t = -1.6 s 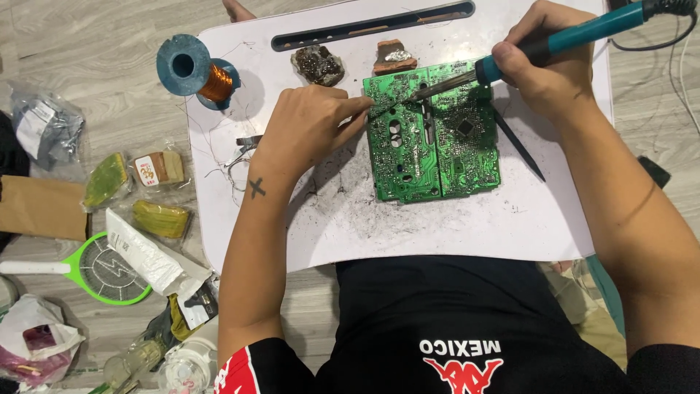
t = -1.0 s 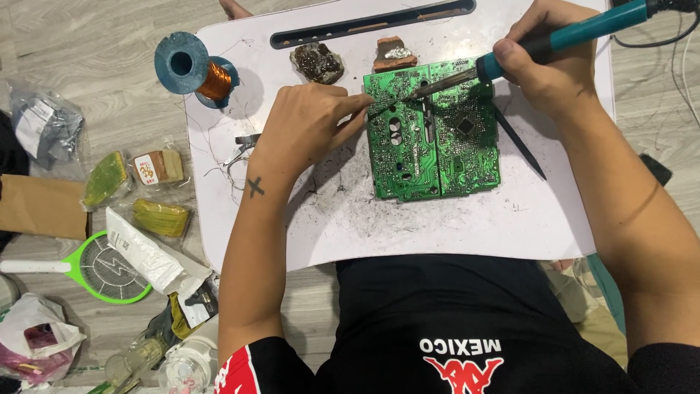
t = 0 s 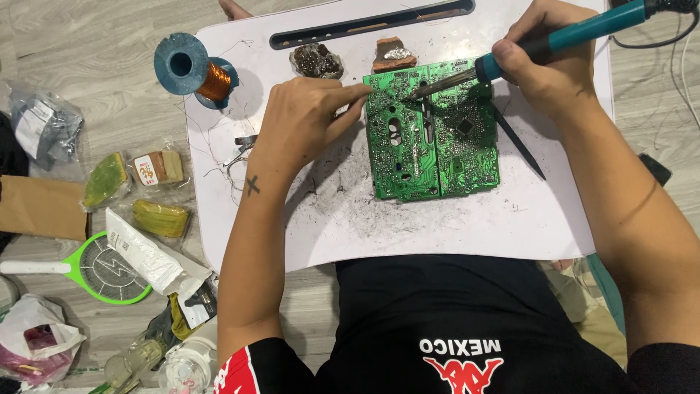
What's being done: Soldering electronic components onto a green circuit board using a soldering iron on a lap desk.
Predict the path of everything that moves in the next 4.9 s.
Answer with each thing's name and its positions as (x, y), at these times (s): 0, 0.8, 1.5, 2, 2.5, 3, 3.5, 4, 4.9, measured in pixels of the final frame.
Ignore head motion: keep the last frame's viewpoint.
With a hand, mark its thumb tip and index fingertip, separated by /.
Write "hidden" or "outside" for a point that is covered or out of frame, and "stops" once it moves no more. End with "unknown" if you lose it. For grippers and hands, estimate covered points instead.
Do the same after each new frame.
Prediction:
teal soldering iron: (514, 58) (514, 56) (515, 55) (525, 48) (519, 32) (514, 33) (512, 34) (509, 33) (512, 46)
metal tweezers: (363, 97) (357, 73) (355, 71) (356, 72) (357, 69) (356, 66) (354, 68) (353, 69) (363, 73)
left hand: (359, 96)/(366, 92) (361, 73)/(367, 63) (356, 72)/(360, 60) (356, 75)/(362, 63) (356, 71)/(364, 56) (355, 68)/(361, 54) (354, 69)/(360, 55) (352, 70)/(358, 55) (363, 77)/(367, 66)
right hand: (495, 50)/(506, 45) (496, 48)/(507, 45) (494, 48)/(508, 45) (508, 37)/(517, 35) (500, 29)/(511, 22) (494, 33)/(504, 25) (489, 36)/(501, 26) (487, 33)/(494, 24) (492, 48)/(501, 34)

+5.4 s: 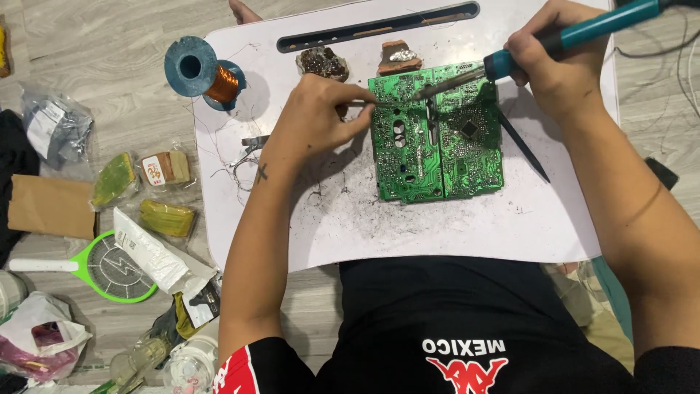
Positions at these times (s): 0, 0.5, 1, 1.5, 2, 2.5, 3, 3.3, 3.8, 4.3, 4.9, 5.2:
teal soldering iron: (525, 55) (522, 67) (523, 66) (503, 88) (495, 90) (499, 86) (499, 81) (500, 81) (501, 78) stops
metal tweezers: (363, 103) (367, 116) (363, 115) (361, 121) (354, 118) (354, 118) (352, 116) stops
left hand: (366, 110)/(376, 98) (369, 125)/(375, 117) (364, 123)/(365, 114) (360, 128)/(360, 122) (344, 121)/(348, 115) (345, 121)/(344, 114) (338, 121)/(342, 112) stops
right hand: (509, 42)/(520, 45) (502, 57)/(514, 64) (506, 55)/(515, 63) (479, 86)/(480, 83) (470, 95)/(473, 88) (473, 87)/(480, 85) (472, 81)/(481, 79) stops

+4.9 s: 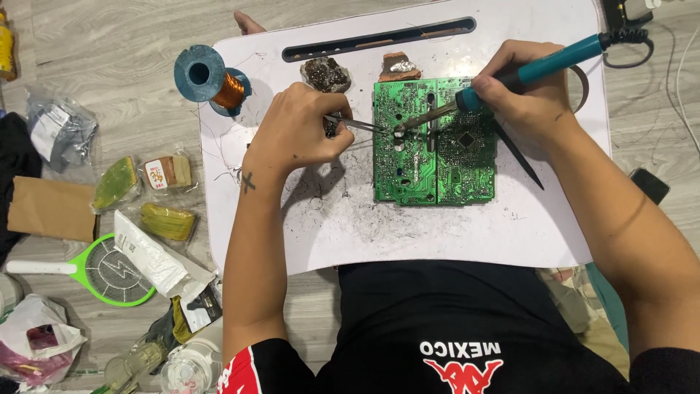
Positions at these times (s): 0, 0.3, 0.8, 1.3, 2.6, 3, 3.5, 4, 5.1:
left hand: (340, 129)/(344, 120) (340, 129)/(344, 120) (340, 128)/(344, 120) (340, 129)/(344, 121) (340, 123)/(343, 109) (341, 122)/(341, 108) (340, 123)/(341, 113) (339, 123)/(342, 110) (337, 122)/(340, 106)

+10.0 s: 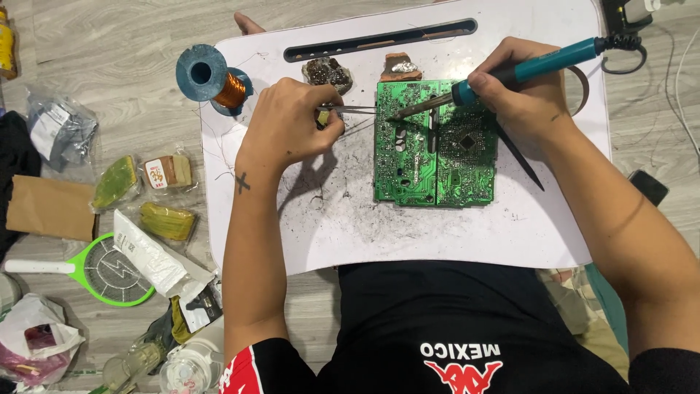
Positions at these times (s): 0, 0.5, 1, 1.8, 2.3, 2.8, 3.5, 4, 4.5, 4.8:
teal soldering iron: (493, 82) (497, 81) (511, 72) (550, 54) (563, 50) (570, 48) (573, 49) (575, 45) stops
metal tweezers: (346, 108) (347, 109) (349, 109) (348, 109) (377, 116) (385, 118) (397, 126) stops
left hand: (330, 117)/(337, 103) (332, 117)/(336, 104) (333, 116)/(338, 103) (334, 115)/(338, 102) (364, 121)/(372, 114) (371, 122)/(381, 115) (382, 127)/(391, 120) (383, 132)/(395, 123) stops
right hand: (468, 84)/(477, 81) (473, 83)/(480, 80) (492, 67)/(500, 66) (541, 32)/(550, 41) (561, 24)/(564, 39) (570, 20)/(575, 33) (573, 19)/(576, 32) (578, 14)/(584, 21) (573, 23)/(577, 36) (569, 19)/(575, 33)

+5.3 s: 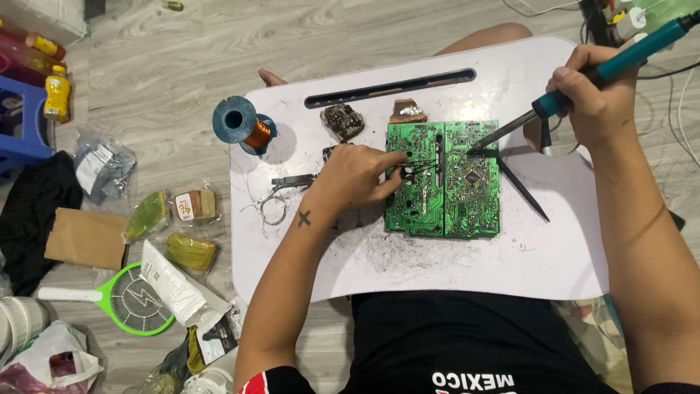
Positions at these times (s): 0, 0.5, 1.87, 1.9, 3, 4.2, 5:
right hand: (559, 74)/(567, 87) (558, 75)/(563, 89) (566, 72)/(568, 86) (566, 73)/(568, 87) (568, 72)/(573, 82) (545, 73)/(551, 88) (546, 68)/(551, 83)

